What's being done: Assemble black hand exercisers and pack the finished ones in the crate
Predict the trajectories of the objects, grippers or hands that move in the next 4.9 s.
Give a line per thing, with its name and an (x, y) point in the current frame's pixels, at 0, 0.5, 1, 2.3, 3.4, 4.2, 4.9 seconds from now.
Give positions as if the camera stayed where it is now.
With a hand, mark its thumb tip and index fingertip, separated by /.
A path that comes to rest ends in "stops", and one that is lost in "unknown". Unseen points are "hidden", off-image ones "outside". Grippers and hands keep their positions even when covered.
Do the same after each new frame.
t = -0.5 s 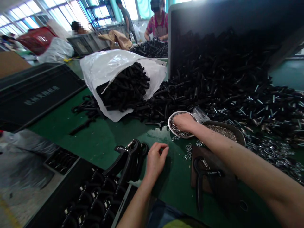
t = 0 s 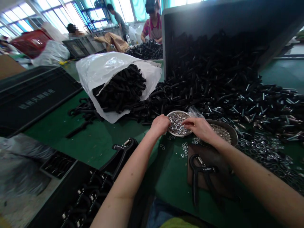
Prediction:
black hand exerciser: (201, 174) (201, 174) (203, 174) (205, 176) (214, 181) (213, 177) (210, 178)
wooden-handled hammer: (279, 193) (279, 193) (279, 193) (263, 197) outside stops
left hand: (167, 126)/(170, 128) (170, 128)/(172, 127) (184, 146)/(184, 146) (207, 178)/(204, 170) (230, 204)/(219, 181) (212, 132)/(210, 132) (201, 159)/(196, 156)
right hand: (185, 125)/(182, 124) (203, 147)/(204, 148) (201, 154)/(200, 155) (236, 181)/(223, 168) (212, 135)/(213, 135) (230, 151)/(230, 150) (215, 159)/(215, 162)

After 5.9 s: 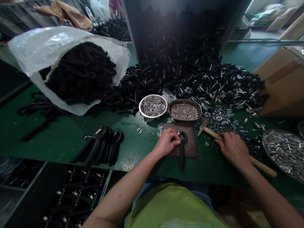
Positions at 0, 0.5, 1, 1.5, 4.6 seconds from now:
black hand exerciser: (180, 144) (180, 145) (180, 146) (177, 148) (98, 171)
bunch of black hand exercisers: (101, 146) (101, 146) (101, 146) (101, 146) (108, 148)
wooden-handled hammer: (235, 148) (222, 136) (208, 148) (206, 156) hidden
left hand: (180, 142)/(180, 142) (179, 142)/(179, 141) (178, 144)/(175, 138) (171, 151)/(170, 150) unknown
right hand: (216, 139)/(221, 136) (215, 140)/(208, 128) (201, 143)/(195, 135) (205, 156)/(197, 144) (99, 175)/(110, 136)

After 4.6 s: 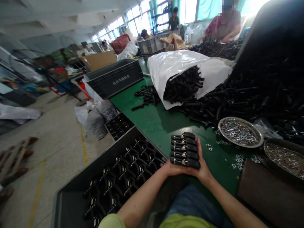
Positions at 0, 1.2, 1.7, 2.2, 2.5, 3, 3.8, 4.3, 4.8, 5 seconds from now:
black hand exerciser: (185, 163) (67, 194) hidden hidden hidden hidden hidden hidden hidden hidden
bunch of black hand exercisers: (184, 146) (71, 201) hidden hidden hidden hidden hidden hidden hidden hidden
black curved exerciser handle: hidden hidden hidden hidden hidden (294, 111) (215, 151) (249, 171) (278, 201) (278, 200)
right hand: (185, 167)/(198, 140) (162, 173)/(162, 156) (164, 170)/(160, 156) (174, 174)/(172, 162) (237, 204)/(226, 190) outside outside outside outside outside

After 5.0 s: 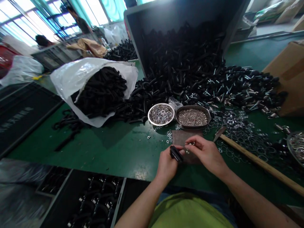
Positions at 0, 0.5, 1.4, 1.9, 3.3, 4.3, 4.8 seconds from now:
black curved exerciser handle: (176, 155) (184, 161) (187, 151) (182, 157) hidden (180, 155) (178, 156)
metal spring with adjusting screw: (189, 148) (192, 145) (191, 141) (187, 141) hidden (175, 138) (172, 141)
left hand: (183, 152)/(184, 151) (195, 154)/(190, 152) (199, 154)/(193, 155) (189, 147)/(189, 151) unknown
right hand: (186, 146)/(186, 144) (186, 146)/(185, 144) (186, 141)/(186, 141) (218, 122)/(218, 124) (191, 120)/(189, 125) (187, 148)/(181, 145) (185, 149)/(180, 145)

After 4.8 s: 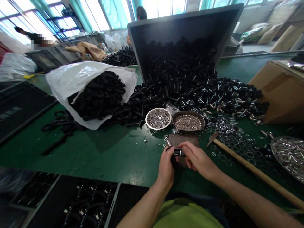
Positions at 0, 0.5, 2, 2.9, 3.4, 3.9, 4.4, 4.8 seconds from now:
black curved exerciser handle: (175, 159) (171, 152) (177, 155) (177, 154) (177, 154) (173, 151) (168, 153) (170, 154)
metal spring with adjusting screw: (169, 144) (170, 140) (180, 146) (182, 147) (183, 146) (182, 146) (168, 136) (172, 136)
left hand: (173, 147)/(175, 149) (174, 146)/(172, 145) (182, 164)/(176, 150) (182, 164)/(176, 147) (183, 163)/(178, 147) (183, 157)/(176, 141) (161, 139)/(169, 142) (163, 140)/(171, 143)
right hand: (182, 151)/(177, 148) (181, 146)/(178, 147) (179, 139)/(180, 140) (180, 138)/(178, 137) (184, 122)/(186, 122) (187, 121)/(186, 121) (183, 135)/(181, 134) (179, 139)/(178, 141)

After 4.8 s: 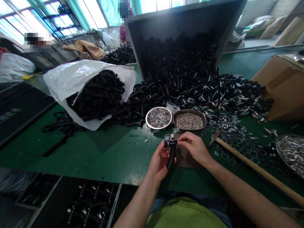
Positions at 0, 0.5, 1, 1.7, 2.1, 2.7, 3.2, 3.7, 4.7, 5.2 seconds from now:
wooden-handled hammer: (254, 166) (254, 166) (254, 166) (254, 166) (254, 166) (254, 166) (255, 168) (234, 154) (246, 166) (225, 144)
black curved exerciser handle: (171, 155) (169, 154) (165, 152) (169, 153) (177, 156) (177, 153) (179, 158) (180, 158) (179, 151) (199, 165)
metal spring with adjusting screw: (172, 136) (169, 138) (166, 136) (168, 137) (177, 139) (186, 146) (187, 150) (187, 150) (185, 142) (195, 144)
left hand: (164, 141)/(172, 143) (162, 142)/(169, 143) (158, 139)/(166, 142) (160, 141)/(170, 142) (168, 142)/(178, 144) (186, 160)/(183, 145) (186, 168)/(182, 150) (186, 168)/(181, 152) (190, 158)/(178, 147) (131, 113)/(130, 111)
right hand: (180, 139)/(179, 141) (174, 106)/(172, 108) (167, 110)/(169, 111) (178, 124)/(176, 123) (180, 145)/(181, 146) (186, 151)/(185, 152) (215, 150)/(213, 142) (224, 153)/(217, 144) (210, 151)/(208, 138) (194, 150)/(192, 153)

